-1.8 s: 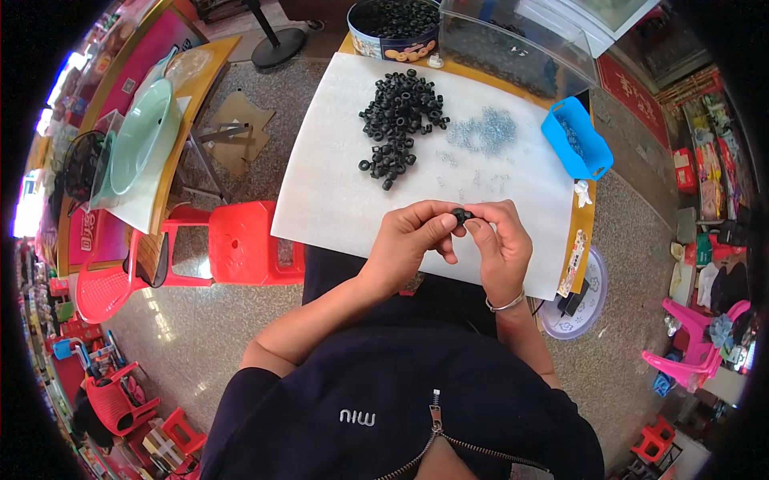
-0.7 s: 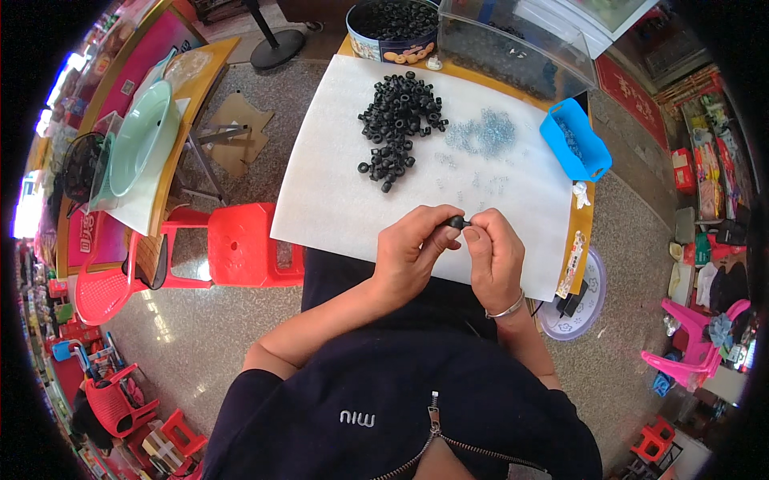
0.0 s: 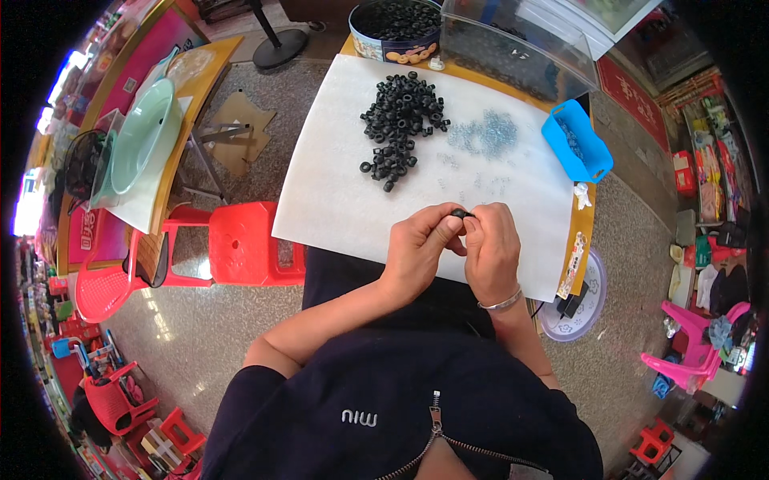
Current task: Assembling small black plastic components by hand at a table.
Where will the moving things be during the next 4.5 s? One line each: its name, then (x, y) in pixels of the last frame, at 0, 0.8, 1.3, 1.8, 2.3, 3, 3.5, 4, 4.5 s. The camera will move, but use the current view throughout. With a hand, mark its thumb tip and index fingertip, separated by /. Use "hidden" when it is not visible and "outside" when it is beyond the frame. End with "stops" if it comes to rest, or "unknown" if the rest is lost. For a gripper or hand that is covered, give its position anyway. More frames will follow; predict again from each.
left hand: (458, 220)/(465, 215) (451, 214)/(465, 208) (451, 216)/(464, 214) (452, 216)/(466, 216) (447, 209)/(459, 205) (449, 213)/(464, 212) (452, 220)/(465, 217) (461, 226)/(470, 228) (461, 233)/(462, 256)
right hand: (468, 220)/(475, 217) (473, 224)/(475, 212) (470, 229)/(476, 218) (475, 227)/(474, 210) (463, 225)/(466, 208) (474, 221)/(476, 213) (469, 226)/(476, 218) (467, 232)/(474, 223) (459, 247)/(470, 242)

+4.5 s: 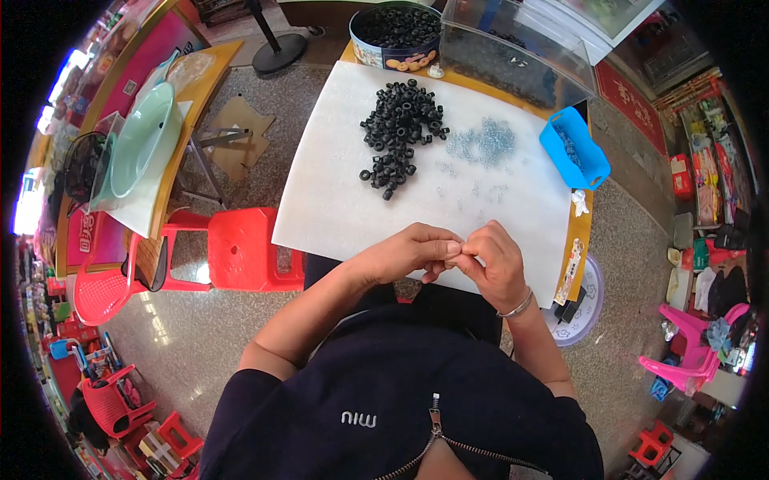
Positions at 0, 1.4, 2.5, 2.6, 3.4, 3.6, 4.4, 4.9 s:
left hand: (459, 241)/(460, 263) (445, 225)/(461, 236) (445, 228)/(456, 227) (444, 228)/(455, 229) (446, 226)/(457, 223) (448, 228)/(461, 231) (460, 233)/(467, 240) (464, 228)/(469, 231)
right hand: (457, 254)/(468, 250) (458, 244)/(458, 225) (465, 239)/(465, 224) (467, 240)/(465, 223) (461, 237)/(461, 224) (460, 238)/(460, 224) (471, 227)/(453, 216) (470, 219)/(451, 205)

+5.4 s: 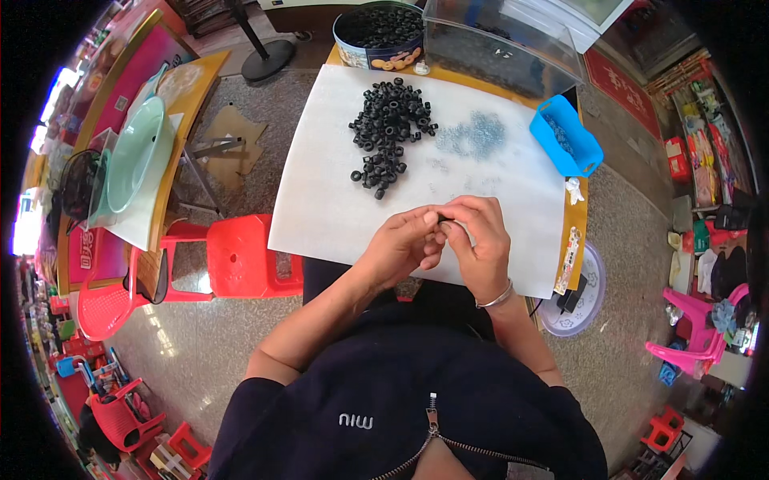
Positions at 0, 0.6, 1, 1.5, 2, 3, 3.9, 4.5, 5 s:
small black plastic plug: hidden (463, 213) (456, 220) (449, 223) (453, 220) hidden (451, 227) hidden hidden
left hand: (433, 210)/(453, 215) (425, 208)/(444, 207) (432, 214)/(446, 210) (432, 218)/(444, 212) (432, 218)/(444, 212) (431, 223)/(439, 221) (435, 221)/(444, 218) (445, 232)/(452, 226) (436, 217)/(450, 221)
right hand: (451, 224)/(446, 208) (467, 217)/(460, 202) (460, 226)/(457, 213) (456, 229)/(453, 218) (462, 226)/(459, 216) (453, 235)/(448, 224) (458, 230)/(457, 221) (449, 237)/(449, 227) (454, 226)/(457, 210)

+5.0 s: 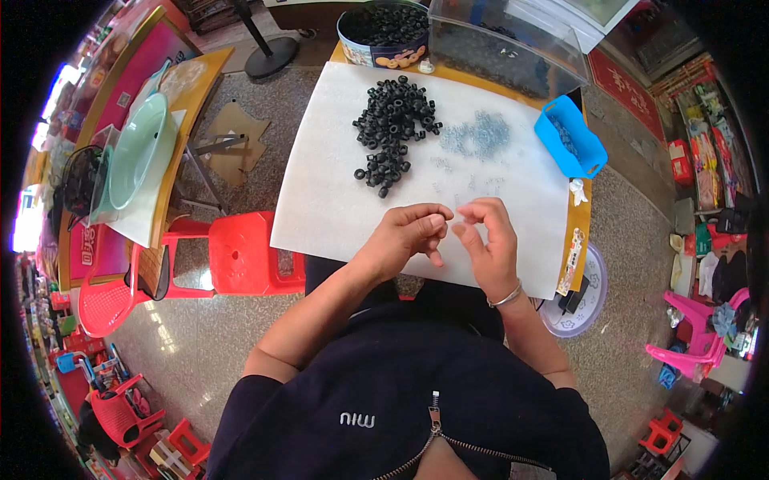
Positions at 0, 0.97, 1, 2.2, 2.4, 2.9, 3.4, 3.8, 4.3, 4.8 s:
black plastic ring: hidden hidden hidden (437, 232) (440, 234) (437, 227) (435, 221) (433, 216) (433, 218) (435, 222)
small black plastic plug: hidden hidden hidden hidden (448, 234) hidden hidden hidden (442, 217) (444, 220)
left hand: (440, 217)/(453, 221) (463, 244)/(475, 232) (463, 244)/(475, 232) (422, 221)/(451, 224) (426, 222)/(452, 227) (443, 219)/(459, 233) (459, 247)/(465, 254) (421, 207)/(446, 216) (417, 214)/(438, 213) (427, 222)/(438, 219)
right hand: (457, 226)/(460, 210) (474, 205)/(452, 205) (474, 206)/(452, 207) (446, 243)/(442, 220) (449, 238)/(441, 222) (458, 235)/(451, 212) (467, 226)/(445, 245) (445, 214)/(435, 203) (443, 225)/(443, 211) (451, 226)/(447, 213)

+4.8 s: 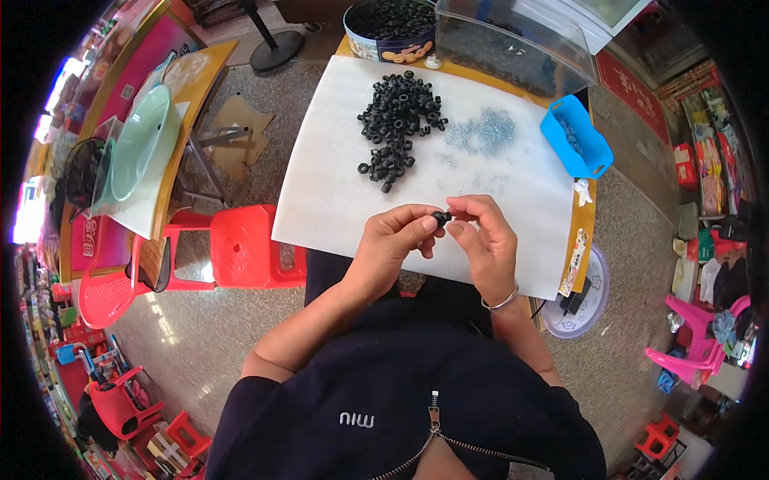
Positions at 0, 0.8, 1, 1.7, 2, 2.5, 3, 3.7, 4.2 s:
left hand: (431, 218)/(442, 215) (433, 219)/(446, 221) (433, 216)/(444, 219) (438, 224)/(448, 223) (442, 222)/(445, 216) (431, 214)/(447, 217) (433, 217)/(448, 223) (434, 221)/(444, 218) (433, 222)/(451, 228)
right hand: (454, 223)/(451, 209) (453, 222)/(449, 211) (460, 216)/(455, 210) (447, 219)/(461, 230) (446, 217)/(459, 229) (457, 222)/(455, 209) (444, 230)/(449, 203) (441, 237)/(441, 209) (441, 234)/(439, 214)

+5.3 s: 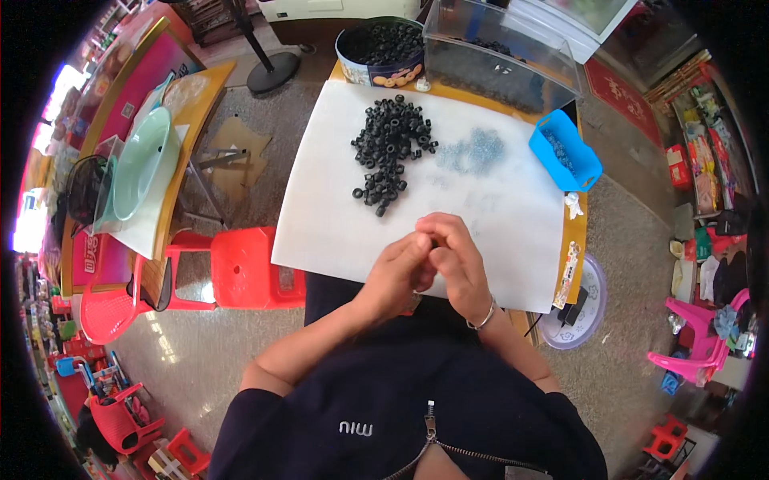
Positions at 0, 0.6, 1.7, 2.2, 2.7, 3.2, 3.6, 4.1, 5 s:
black plastic ring: hidden hidden (411, 185) (419, 219) (419, 232) (411, 233) stops
left hand: (424, 235)/(441, 247) (426, 241)/(444, 247) (395, 235)/(405, 243) (411, 220)/(423, 215) (414, 239)/(420, 224) (406, 239)/(411, 227) (404, 236)/(412, 224) (403, 235)/(412, 222) (410, 239)/(419, 227)
right hand: (431, 250)/(425, 236) (525, 103)/(525, 91) (416, 191)/(415, 179) (427, 225)/(426, 211) (436, 239)/(437, 231) (460, 219)/(462, 211) (440, 207)/(439, 202) (442, 202)/(441, 197) (419, 238)/(423, 233)

